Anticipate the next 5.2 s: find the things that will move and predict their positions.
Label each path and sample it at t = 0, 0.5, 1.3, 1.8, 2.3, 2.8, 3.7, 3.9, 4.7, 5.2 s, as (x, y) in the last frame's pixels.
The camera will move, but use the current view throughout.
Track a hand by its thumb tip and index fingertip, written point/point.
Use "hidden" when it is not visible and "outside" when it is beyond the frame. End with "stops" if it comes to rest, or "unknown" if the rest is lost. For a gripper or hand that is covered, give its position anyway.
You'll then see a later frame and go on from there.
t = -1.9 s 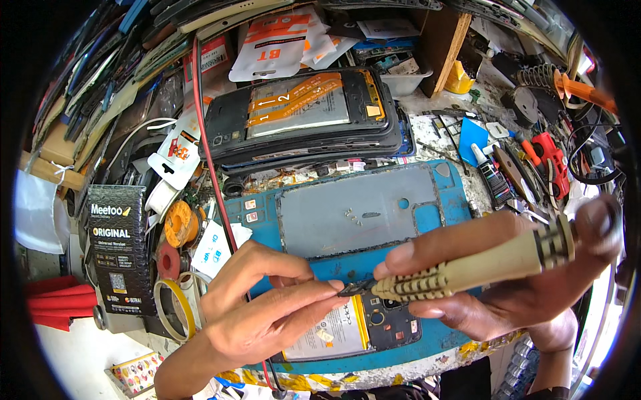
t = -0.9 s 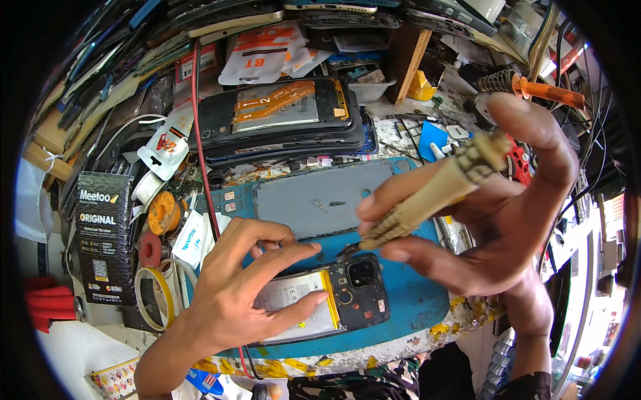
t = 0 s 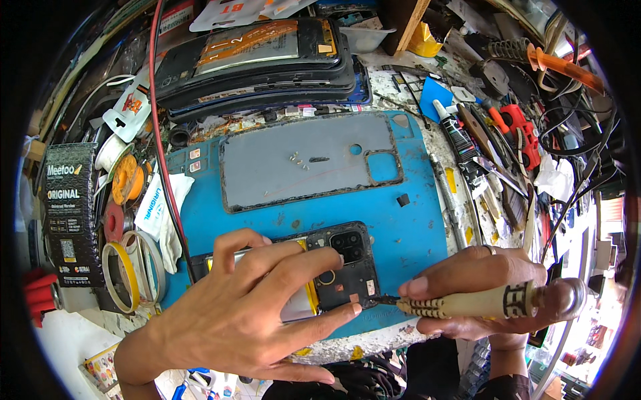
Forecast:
cream-handled screwdriver: (469, 304) (466, 314) (438, 346) (442, 346) (435, 355) (460, 183) (344, 140) (347, 139) (400, 122) (410, 173)
left hand: (326, 376)/(347, 315) (327, 377)/(348, 317) (329, 376)/(350, 317) (330, 375)/(351, 315) (331, 373)/(351, 315) (281, 278)/(273, 235) (258, 235)/(245, 204) (258, 234)/(246, 204) (261, 237)/(256, 217) (260, 266)/(252, 245)
right hand: (407, 320)/(451, 255) (405, 326)/(423, 294) (416, 379)/(422, 338) (423, 380)/(439, 339) outside/(408, 352) (404, 235)/(470, 122) (334, 168)/(388, 82) (334, 169)/(402, 78) (365, 176)/(496, 38) (360, 242)/(506, 77)

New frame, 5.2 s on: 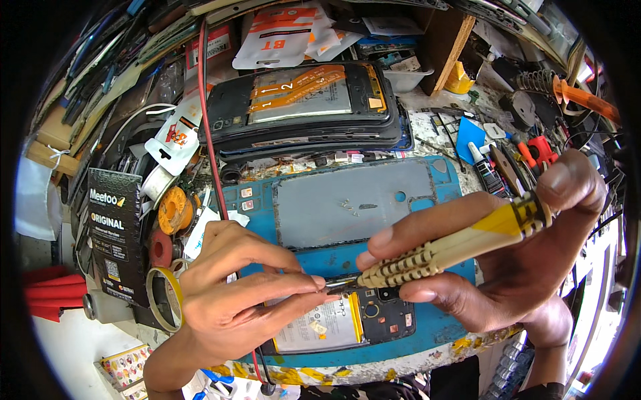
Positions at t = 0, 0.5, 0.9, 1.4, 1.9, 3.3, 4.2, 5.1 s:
cream-handled screwdriver: (453, 247) (453, 265) (459, 206) (478, 139) (490, 137) (312, 347) (265, 351) (353, 241)
opened Oppo phone with exposed battery: (333, 320) (333, 320) (333, 320) (336, 312) (355, 308) (348, 308) stops
left hand: (309, 298)/(306, 283) (320, 296)/(311, 280) (337, 320)/(320, 250) (336, 352)/(334, 276) (324, 362)/(311, 298) outside/(303, 341) (310, 398)/(302, 343) (318, 393)/(294, 340)
right hand: (409, 295)/(537, 160) (396, 299)/(406, 200) (431, 243)/(522, 94) (459, 171)/(517, 59) (482, 168)/(530, 59) (298, 362)/(260, 321) (249, 387)/(250, 339) (273, 359)/(227, 358)

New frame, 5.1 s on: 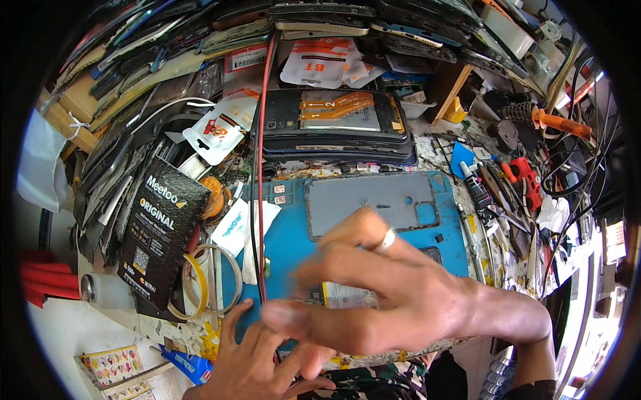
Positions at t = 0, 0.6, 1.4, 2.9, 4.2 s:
cream-handled screwdriver: (390, 216) (422, 168) (431, 217) (362, 301) (311, 342)
left hand: (329, 385)/(309, 329) (336, 387)/(307, 333) (351, 314)/(347, 288) (328, 341)/(311, 315) (320, 350)/(309, 327)
right hand: (313, 326)/(286, 315) (405, 199)/(433, 118) (424, 233)/(458, 136) (348, 323)/(366, 264) (306, 391)/(284, 341)

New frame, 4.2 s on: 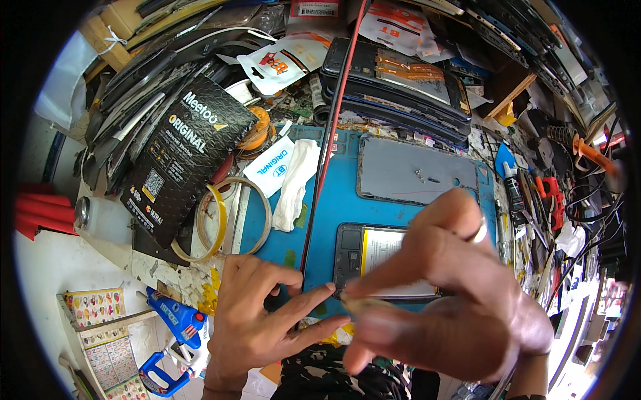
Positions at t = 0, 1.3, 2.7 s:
cream-handled screwdriver: (363, 305) (329, 333) (494, 216)
left hand: (336, 321)/(334, 292) (316, 309)/(296, 292) (382, 292)/(392, 278)
right hand: (340, 366)/(332, 299) (333, 347)/(308, 349) (487, 240)/(530, 149)

